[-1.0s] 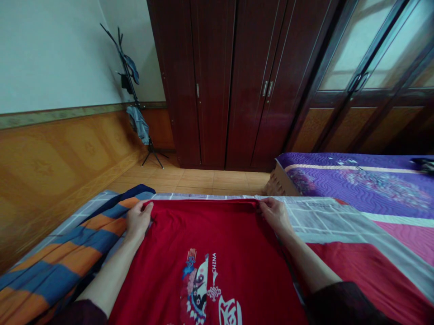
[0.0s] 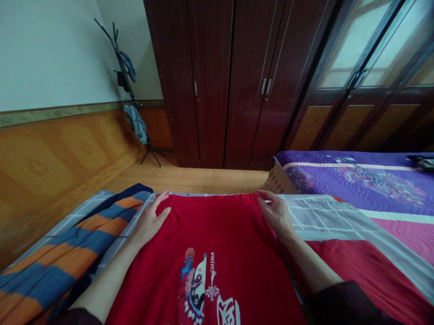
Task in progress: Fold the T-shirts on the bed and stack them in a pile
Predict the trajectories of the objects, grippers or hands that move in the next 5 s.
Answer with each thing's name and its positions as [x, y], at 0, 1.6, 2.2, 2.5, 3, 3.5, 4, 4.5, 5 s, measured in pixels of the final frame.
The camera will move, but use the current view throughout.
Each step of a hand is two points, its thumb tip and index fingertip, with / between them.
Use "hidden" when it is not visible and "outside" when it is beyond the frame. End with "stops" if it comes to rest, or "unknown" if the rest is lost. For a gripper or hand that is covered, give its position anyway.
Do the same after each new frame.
red T-shirt with white print: [208, 274] [211, 275] [206, 279] [206, 279] [206, 279] [203, 293] outside outside outside
left hand: [170, 207]/[169, 192] [144, 218]/[142, 215] [169, 217]/[168, 201] [160, 214]/[159, 200] [120, 297]/[128, 266] outside outside outside unknown
right hand: [258, 199]/[254, 192] [241, 215]/[242, 201] [241, 216]/[245, 198] [242, 214]/[249, 198] [242, 214]/[248, 198] [243, 212]/[248, 198] outside/[143, 275] outside/[191, 301] outside

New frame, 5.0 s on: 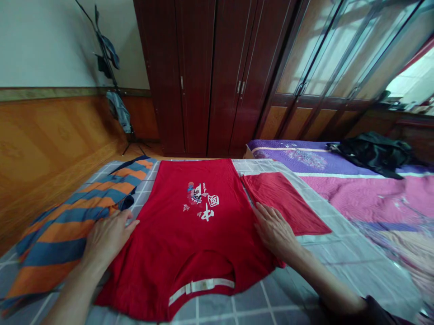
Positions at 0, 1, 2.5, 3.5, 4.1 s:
right hand: [258, 224]/[253, 210] [284, 222]/[284, 231] [292, 224]/[291, 232] [254, 200]/[247, 199] [246, 206]/[246, 208]

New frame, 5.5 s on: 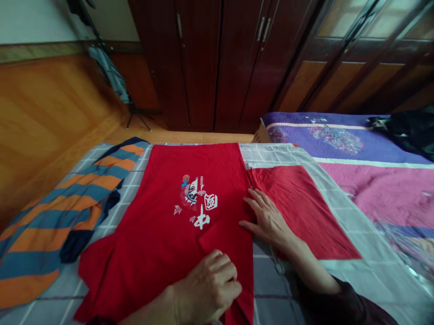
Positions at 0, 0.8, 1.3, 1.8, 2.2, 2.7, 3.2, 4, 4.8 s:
red T-shirt with white print: [186, 224] [189, 214] [191, 213] [191, 213] [191, 212] [192, 214] [196, 211] [190, 208] [191, 212]
left hand: [234, 292]/[232, 295] [226, 302]/[223, 296] [81, 278]/[81, 267] [77, 263]/[79, 261] [70, 269]/[78, 263] [146, 228]/[145, 207] [119, 225]/[137, 217] [114, 227]/[125, 224] [125, 226]/[124, 226]
right hand: [241, 219]/[244, 202] [231, 232]/[216, 223] outside/[103, 322] outside outside outside [127, 313]/[115, 305] [146, 267]/[139, 277] [172, 230]/[175, 234]

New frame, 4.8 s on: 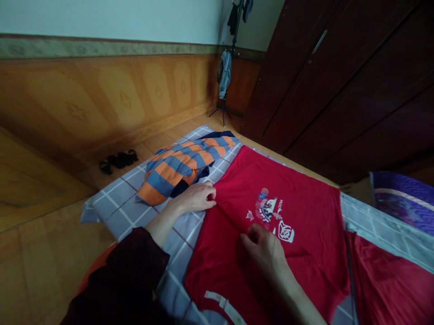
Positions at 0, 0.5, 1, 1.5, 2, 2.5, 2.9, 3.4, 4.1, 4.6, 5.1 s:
red T-shirt with white print: [264, 230] [265, 230] [265, 229] [265, 229] [264, 233] [266, 238] [265, 240] [277, 265] [288, 236] [269, 218] [271, 214]
left hand: [213, 201]/[212, 201] [215, 201]/[213, 203] [215, 203]/[213, 203] [223, 205]/[223, 203] [234, 223]/[243, 206] [216, 287]/[231, 277] [198, 274]/[223, 280] outside/[223, 324] [260, 201]/[261, 201] [264, 172]/[260, 168] [253, 179]/[255, 169]
right hand: [246, 234]/[246, 239] [246, 236]/[244, 224] [245, 230]/[244, 221] [249, 237]/[243, 219] [235, 251]/[235, 227] outside outside outside [402, 285]/[381, 288] [325, 207]/[325, 215] [331, 213]/[331, 203]

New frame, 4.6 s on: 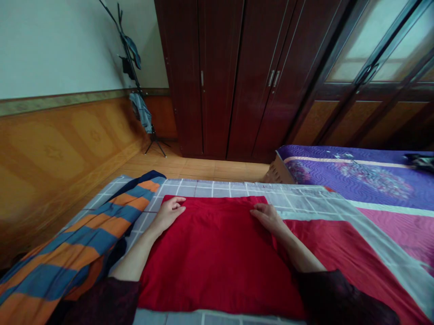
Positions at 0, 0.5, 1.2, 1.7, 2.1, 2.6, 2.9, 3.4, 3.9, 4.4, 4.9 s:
red T-shirt with white print: [217, 251] [215, 248] [208, 259] [206, 278] stops
left hand: [188, 206]/[187, 200] [174, 226]/[175, 211] outside/[128, 324] [193, 259]/[197, 236] [198, 265]/[198, 232] [198, 263]/[193, 229] [197, 261]/[193, 229] [211, 296]/[207, 247] [211, 291]/[202, 243] outside/[211, 281] outside/[198, 265]
right hand: [250, 209]/[254, 216] [254, 215]/[252, 203] [307, 323]/outside [198, 282]/[193, 257] [199, 261]/[203, 233] [214, 249]/[226, 222] [216, 270]/[223, 238] [230, 256]/[243, 233] [232, 254]/[245, 231] [229, 259]/[239, 235] [196, 318]/[199, 269]

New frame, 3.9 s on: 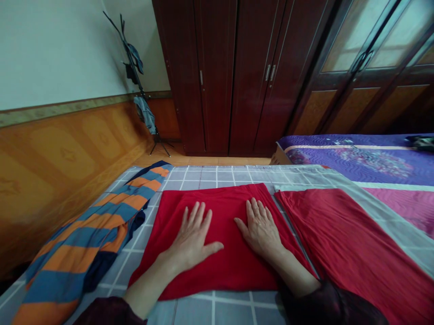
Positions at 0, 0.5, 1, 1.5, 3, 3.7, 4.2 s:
left hand: [221, 244]/[211, 211] [221, 304]/[221, 235] [218, 291]/[208, 226] [193, 233]/[186, 206] [186, 226]/[182, 205] [174, 214]/[164, 197] [211, 276]/[215, 236]
right hand: [237, 219]/[249, 202] [235, 222]/[243, 204] [209, 265]/[210, 228] [208, 259]/[215, 224] [250, 208]/[260, 196] [274, 232]/[285, 227] [273, 239]/[283, 241]

